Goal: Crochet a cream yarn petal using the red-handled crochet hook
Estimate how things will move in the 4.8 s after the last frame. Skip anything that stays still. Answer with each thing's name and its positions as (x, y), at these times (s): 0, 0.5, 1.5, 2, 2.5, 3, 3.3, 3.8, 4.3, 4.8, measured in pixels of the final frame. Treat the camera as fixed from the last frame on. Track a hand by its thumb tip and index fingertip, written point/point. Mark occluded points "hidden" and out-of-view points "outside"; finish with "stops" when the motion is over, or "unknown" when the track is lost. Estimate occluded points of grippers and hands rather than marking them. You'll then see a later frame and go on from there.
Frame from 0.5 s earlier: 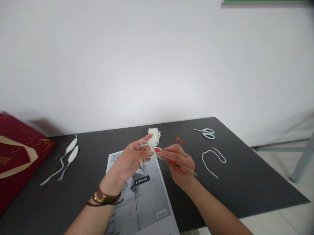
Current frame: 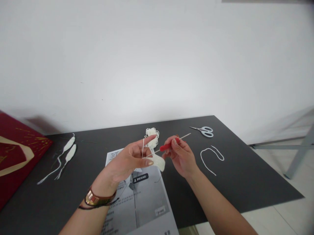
red-handled crochet hook: (169, 145) (173, 145) (171, 157) (166, 158) (157, 156) (168, 153) (172, 146) (171, 143) (166, 142) (158, 155)
cream crochet petal on wire: (158, 162) (158, 167) (151, 154) (148, 148) (150, 144) (149, 145) (153, 155) (156, 159) (154, 148) (150, 144)
left hand: (153, 162)/(155, 136) (154, 167)/(158, 141) (151, 156)/(150, 137) (148, 144)/(140, 128) (148, 143)/(148, 131) (148, 146)/(144, 129) (151, 156)/(152, 138) (152, 159)/(155, 145) (153, 150)/(154, 143) (149, 145)/(147, 133)
right hand: (173, 140)/(168, 144) (177, 139)/(174, 145) (166, 158)/(162, 159) (161, 157)/(155, 151) (159, 163)/(149, 159) (163, 153)/(158, 151) (170, 145)/(166, 150) (172, 137)/(170, 142) (166, 139)/(164, 140) (159, 157)/(151, 154)

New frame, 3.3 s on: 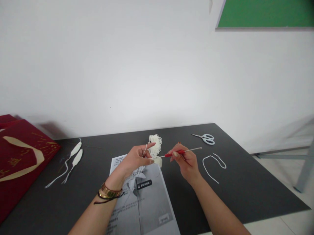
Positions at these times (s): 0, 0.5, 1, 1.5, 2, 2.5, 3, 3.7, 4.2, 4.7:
red-handled crochet hook: (175, 153) (174, 149) (170, 148) (163, 161) (171, 153) (174, 155) (168, 150) (169, 154) (169, 157) (172, 154)
cream crochet petal on wire: (158, 161) (160, 165) (159, 154) (155, 150) (154, 163) (150, 174) (155, 161) (156, 155) (155, 156) (151, 169)
left hand: (155, 161)/(156, 144) (156, 164)/(159, 151) (158, 156)/(158, 150) (154, 151)/(151, 140) (150, 162)/(155, 146) (145, 170)/(156, 156) (151, 164)/(156, 150) (155, 157)/(152, 157) (153, 157)/(155, 141) (145, 169)/(156, 151)
right hand: (173, 152)/(170, 156) (175, 143)/(173, 149) (170, 145)/(168, 146) (163, 163)/(156, 160) (171, 153)/(168, 153) (175, 154)/(171, 155) (171, 146)/(168, 149) (167, 154)/(164, 152) (166, 158)/(163, 155) (174, 153)/(170, 154)

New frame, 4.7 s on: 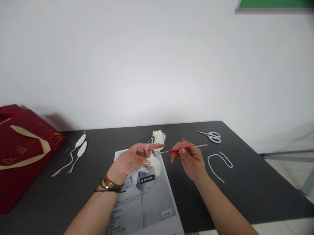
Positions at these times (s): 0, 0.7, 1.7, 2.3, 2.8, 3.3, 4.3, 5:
red-handled crochet hook: (179, 149) (180, 153) (169, 148) (166, 151) (168, 151) (173, 148) (172, 149) (167, 154)
cream crochet petal on wire: (156, 164) (150, 177) (160, 158) (161, 160) (162, 163) (167, 158) (164, 156) (159, 163)
left hand: (150, 164)/(161, 146) (143, 174)/(149, 165) (158, 161)/(162, 144) (161, 164)/(166, 147) (147, 153)/(151, 159) (150, 159)/(140, 167) (162, 158)/(159, 135) (153, 163)/(159, 147)
right hand: (181, 149)/(177, 150) (181, 153)/(177, 155) (171, 145)/(170, 145) (162, 154)/(162, 149) (164, 154)/(165, 152) (169, 152)/(171, 148) (165, 151)/(168, 147) (161, 158)/(164, 154)

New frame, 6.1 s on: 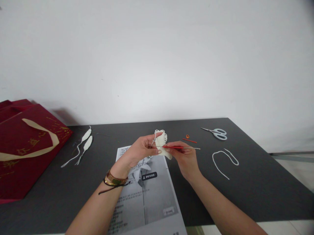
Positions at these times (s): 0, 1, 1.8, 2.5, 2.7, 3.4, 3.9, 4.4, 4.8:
right hand: (167, 148)/(168, 146) (163, 151)/(165, 149) (165, 148)/(165, 146) (172, 143)/(171, 144) (172, 143)/(171, 144) (167, 145)/(167, 145) (164, 150)/(166, 148) (165, 149)/(167, 147) (166, 148)/(168, 147)

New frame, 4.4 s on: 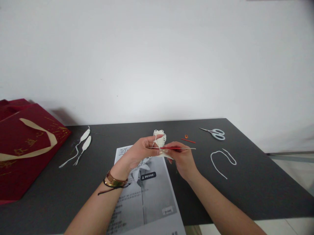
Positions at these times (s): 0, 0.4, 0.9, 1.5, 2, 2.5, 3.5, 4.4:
red-handled crochet hook: (170, 148) (171, 148) (171, 147) (173, 146) (173, 146) (174, 146) (177, 144) (190, 137)
cream crochet petal on wire: (166, 155) (166, 154) (165, 154) (165, 153) (164, 152) (165, 154) (169, 152) (183, 142)
cream yarn bundle: (159, 138) (159, 138) (159, 138) (159, 138) (159, 138) (159, 138) (159, 138) (136, 133)
left hand: (163, 153)/(164, 136) (161, 155)/(164, 136) (158, 155)/(162, 137) (159, 155)/(162, 133) (155, 150)/(160, 135) (148, 137)/(137, 148) (141, 146)/(138, 156) (152, 98)/(164, 92)
right hand: (164, 149)/(166, 148) (164, 148)/(166, 147) (165, 148)/(167, 147) (166, 147)/(168, 145) (166, 147)/(169, 146) (169, 147)/(171, 145) (171, 146)/(173, 144) (185, 137)/(187, 135)

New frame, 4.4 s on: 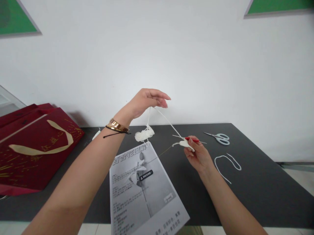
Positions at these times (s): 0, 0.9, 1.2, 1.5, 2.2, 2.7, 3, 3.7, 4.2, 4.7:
red-handled crochet hook: (192, 140) (204, 135) (201, 137) (201, 136) (202, 131) (187, 136) (188, 141) (190, 142) (186, 140) (181, 145)
cream crochet petal on wire: (186, 144) (201, 140) (199, 142) (198, 141) (199, 136) (180, 145) (184, 150) (185, 151) (177, 144) (171, 148)
cream yarn bundle: (145, 134) (147, 144) (151, 145) (152, 145) (148, 136) stops
left hand: (159, 104)/(169, 99) (145, 134)/(149, 128) (153, 151)/(158, 142) (151, 142)/(151, 141) (169, 147)/(170, 151) (164, 119)/(177, 127) (132, 105)/(147, 103) (156, 128)/(147, 146) (171, 149)/(169, 121) (169, 142)/(166, 124)
right hand: (188, 140)/(190, 138) (200, 135)/(203, 137) (200, 136)/(202, 137) (201, 135)/(204, 137) (202, 131)/(203, 132) (183, 137)/(184, 135) (186, 143)/(187, 140) (186, 144)/(188, 141) (181, 139)/(183, 138) (174, 145)/(175, 142)

